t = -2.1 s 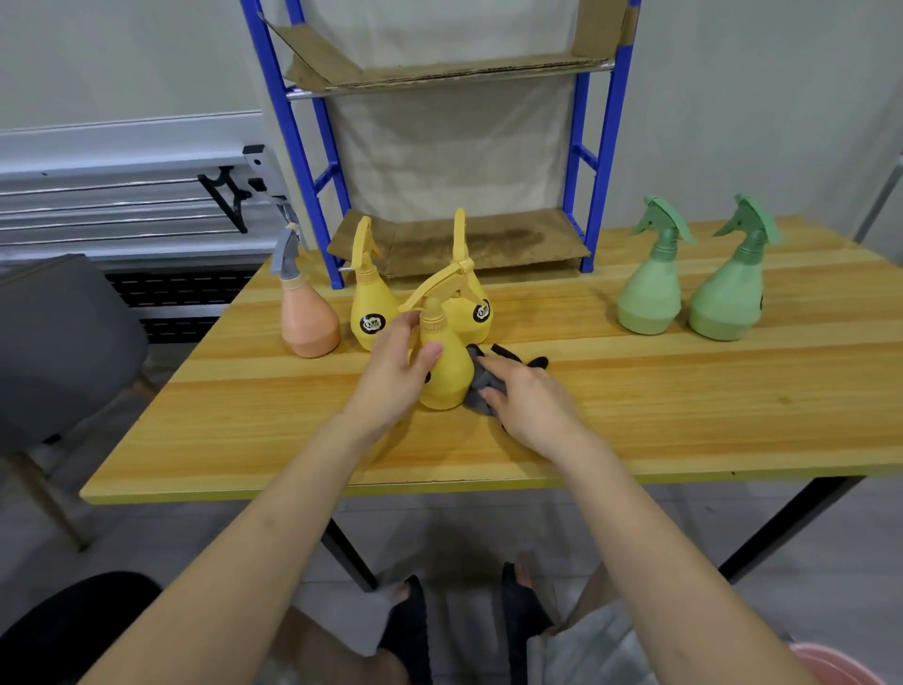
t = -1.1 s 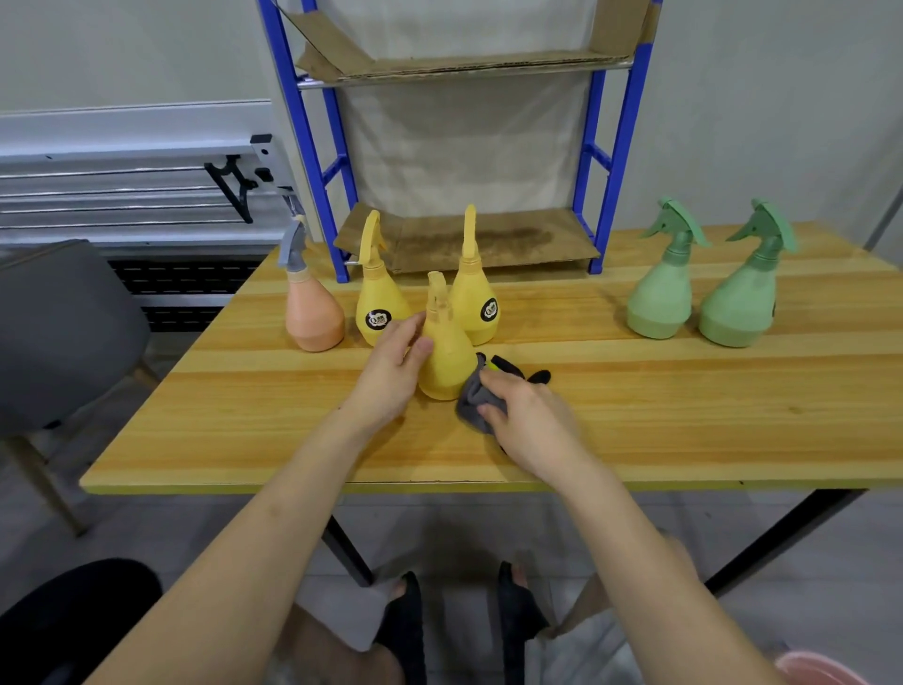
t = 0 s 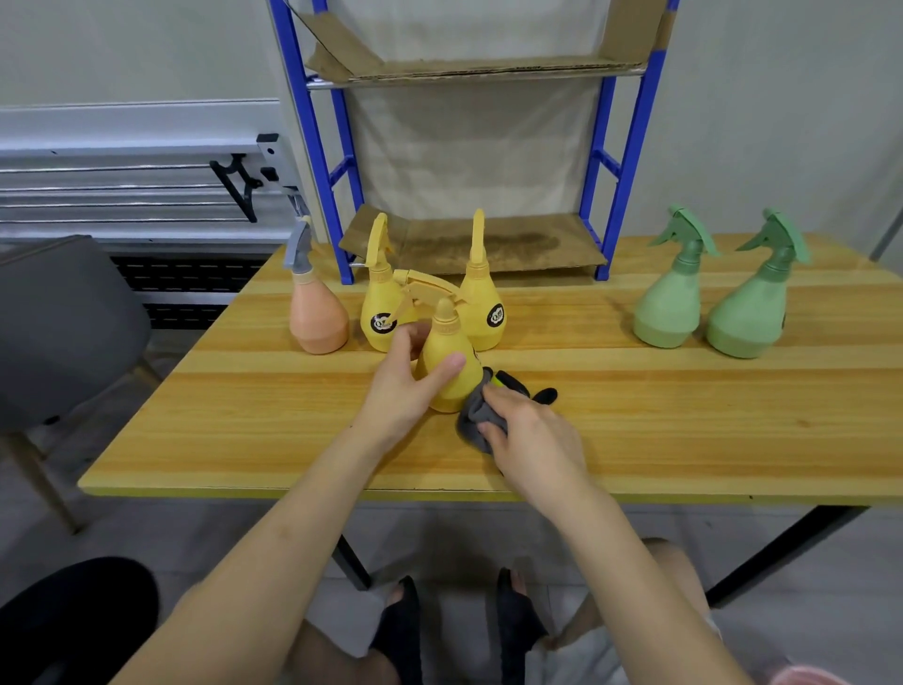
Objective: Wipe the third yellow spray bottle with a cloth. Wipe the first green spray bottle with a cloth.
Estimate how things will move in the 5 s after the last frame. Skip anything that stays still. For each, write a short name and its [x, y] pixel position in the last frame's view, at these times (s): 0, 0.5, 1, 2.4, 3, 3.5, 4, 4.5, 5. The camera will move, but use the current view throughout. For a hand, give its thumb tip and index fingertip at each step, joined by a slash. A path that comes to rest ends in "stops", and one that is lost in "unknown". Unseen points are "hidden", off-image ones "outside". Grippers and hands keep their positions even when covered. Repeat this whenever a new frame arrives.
yellow spray bottle: [450, 362] [453, 361] [469, 360] [480, 285] stops
green spray bottle: [672, 297] [672, 297] [672, 297] [672, 297] [675, 300] [666, 303] [596, 335] [548, 355] [539, 358]
dark gray cloth: [484, 410] [495, 391] [508, 401] [676, 338] [770, 311] [776, 324] [689, 341] [600, 347] [577, 334]
left hand: [462, 357]/[434, 331] [452, 349]/[439, 323] [478, 363]/[455, 321] [573, 291]/[542, 263] [717, 234]/[690, 230] [695, 244]/[686, 223] [609, 272]/[621, 256] [554, 292]/[574, 267] [542, 297]/[572, 264]
right hand: [485, 418]/[481, 386] [503, 395]/[482, 374] [509, 404]/[503, 377] [689, 337]/[681, 310] [781, 311]/[789, 278] [787, 323]/[799, 291] [700, 339]/[704, 309] [611, 343]/[627, 298] [582, 338]/[583, 294]

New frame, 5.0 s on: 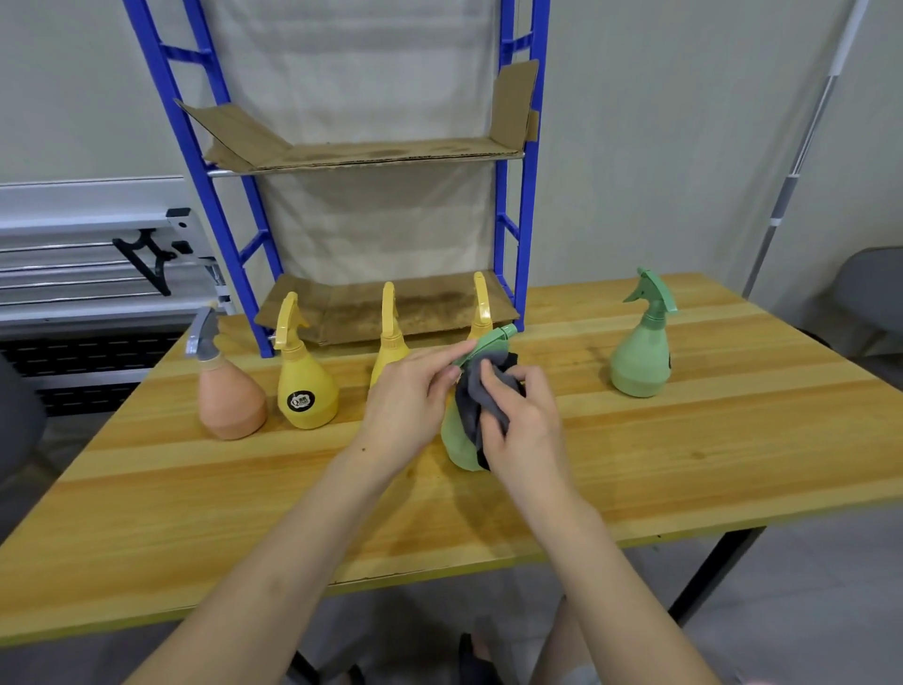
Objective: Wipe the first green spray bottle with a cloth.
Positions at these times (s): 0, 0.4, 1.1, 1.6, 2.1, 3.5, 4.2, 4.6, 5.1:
dark gray cloth: [485, 400] [485, 400] [488, 407] [497, 398] [493, 422] [504, 409] [516, 425] [519, 416] [515, 424]
left hand: [449, 367]/[472, 335] [450, 364]/[472, 332] [449, 362]/[466, 333] [450, 365]/[468, 335] [450, 367]/[467, 339] [444, 359]/[463, 339] [449, 342]/[471, 333] [453, 343]/[473, 328] [473, 364]/[469, 339]
right hand: [491, 403]/[486, 361] [494, 402]/[483, 357] [499, 410]/[487, 366] [505, 397]/[497, 354] [504, 426]/[491, 387] [515, 408]/[505, 370] [530, 415]/[505, 396] [533, 403]/[518, 369] [526, 408]/[515, 374]

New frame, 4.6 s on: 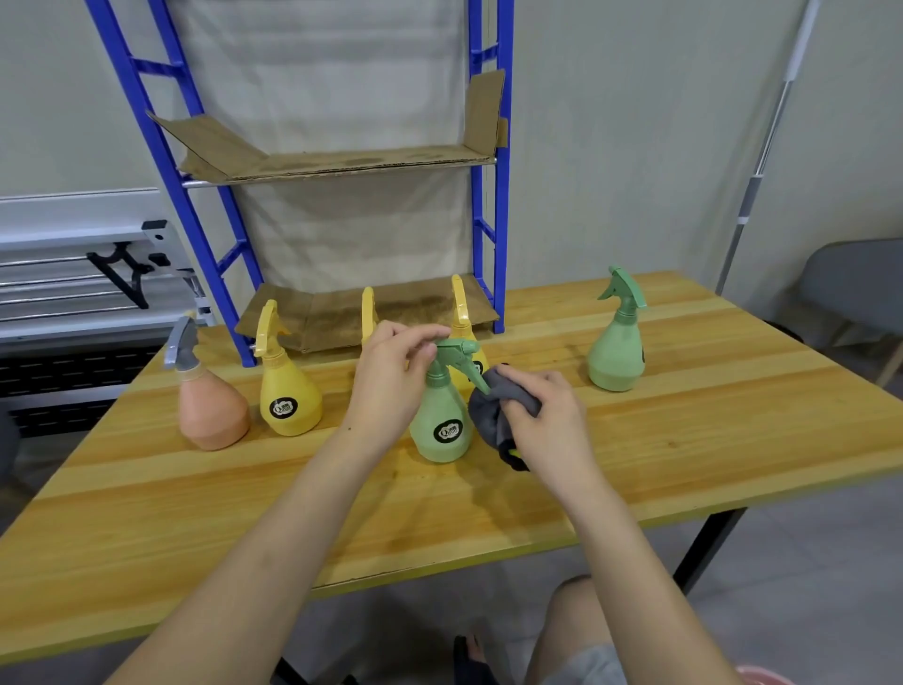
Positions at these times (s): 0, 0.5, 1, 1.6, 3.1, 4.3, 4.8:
dark gray cloth: [498, 412] [494, 421] [473, 414] [434, 361] [463, 434] [469, 430] [459, 405]
left hand: [431, 345]/[450, 329] [450, 364]/[446, 339] [411, 352]/[424, 337] [400, 350]/[404, 343] [400, 347]/[415, 337] [400, 362]/[393, 335] [420, 411]/[420, 385]
right hand: [511, 399]/[495, 367] [504, 405]/[492, 373] [473, 395]/[480, 365] [431, 348]/[422, 332] [469, 417]/[461, 405] [475, 408]/[468, 406] [459, 380]/[453, 388]

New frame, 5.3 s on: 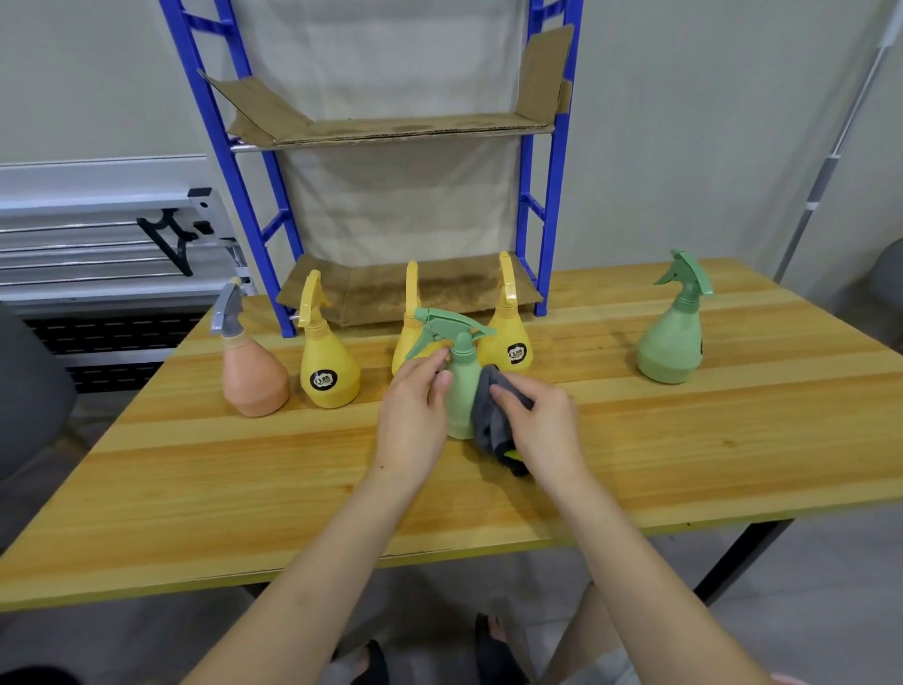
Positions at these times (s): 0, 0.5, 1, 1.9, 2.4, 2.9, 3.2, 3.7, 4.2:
green spray bottle: [463, 387] [460, 395] [448, 413] [453, 420] stops
dark gray cloth: [495, 415] [493, 427] [478, 433] [484, 465] [481, 464] [475, 466] [475, 462] [482, 464] [485, 464]
left hand: [443, 371]/[442, 344] [455, 370]/[446, 355] [445, 388]/[438, 361] [439, 394]/[434, 363] [452, 392]/[438, 364] [436, 392]/[437, 368] [453, 399]/[436, 371] [443, 398]/[438, 366] [438, 401]/[438, 377]
right hand: [497, 387]/[485, 387] [492, 392]/[494, 415] [476, 395]/[462, 405] [492, 428]/[491, 455] [483, 443]/[479, 414] [476, 456]/[481, 406] [486, 444]/[483, 400] [494, 449]/[479, 423] [498, 439]/[483, 429]

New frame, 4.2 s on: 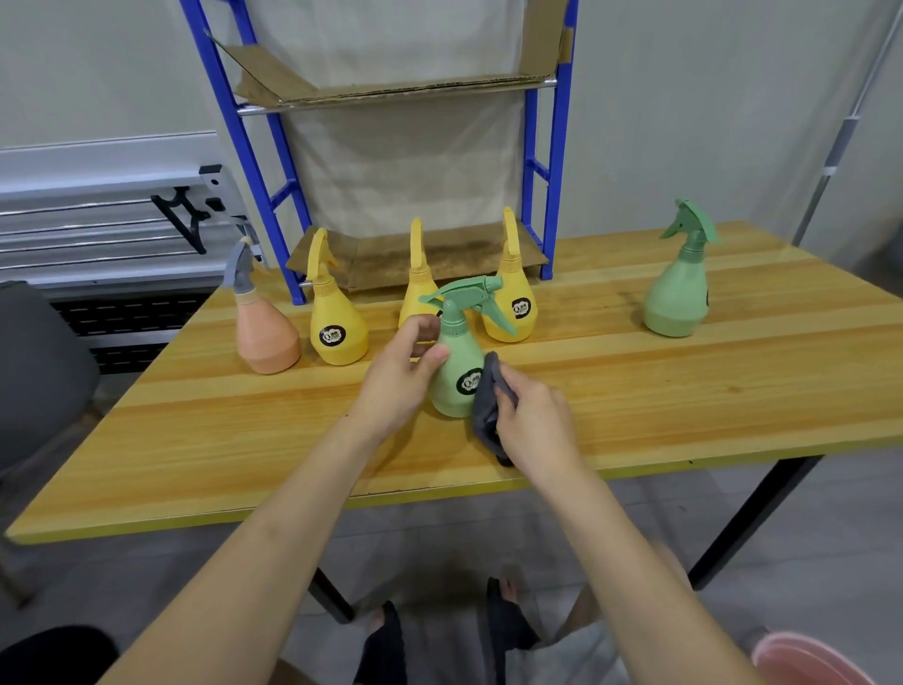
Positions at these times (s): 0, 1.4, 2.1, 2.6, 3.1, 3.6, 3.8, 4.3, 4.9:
green spray bottle: [457, 364] [451, 367] [440, 367] [433, 368] [432, 367] [432, 367] [436, 367] [433, 367] [439, 373]
dark gray cloth: [490, 408] [491, 407] [478, 414] [472, 416] [468, 408] [466, 396] [478, 423] [483, 418] [484, 414]
left hand: [443, 346]/[443, 325] [440, 368]/[431, 327] [432, 370]/[420, 334] [431, 365]/[422, 338] [415, 361]/[416, 324] [427, 368]/[426, 326] [424, 366]/[422, 324] [443, 352]/[421, 329] [445, 362]/[438, 328]
right hand: [502, 383]/[487, 375] [499, 384]/[477, 382] [485, 393]/[466, 384] [477, 397]/[461, 390] [475, 394]/[458, 365] [471, 369]/[453, 349] [490, 406]/[469, 392] [457, 464]/[469, 393] [487, 433]/[476, 399]

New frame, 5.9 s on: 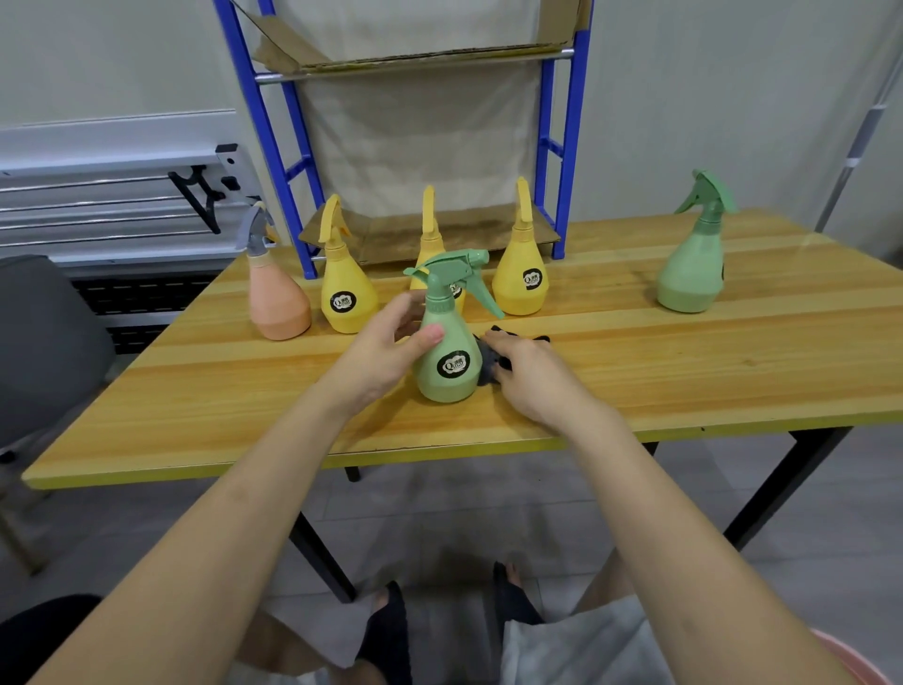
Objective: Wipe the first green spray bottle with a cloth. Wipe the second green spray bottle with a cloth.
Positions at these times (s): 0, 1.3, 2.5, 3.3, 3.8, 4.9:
green spray bottle: [446, 345] [440, 331] [436, 334] [445, 333] [482, 331] [615, 260]
dark gray cloth: [494, 359] [481, 370] [477, 387] [488, 358] [525, 364] [701, 293]
left hand: [443, 331]/[441, 304] [421, 329]/[418, 298] [424, 331]/[414, 303] [440, 332]/[426, 298] [492, 340]/[464, 291] [618, 270]/[591, 241]
right hand: [502, 369]/[484, 362] [490, 383]/[474, 359] [484, 401]/[469, 362] [500, 364]/[474, 338] [536, 368]/[518, 336] [722, 287]/[728, 257]

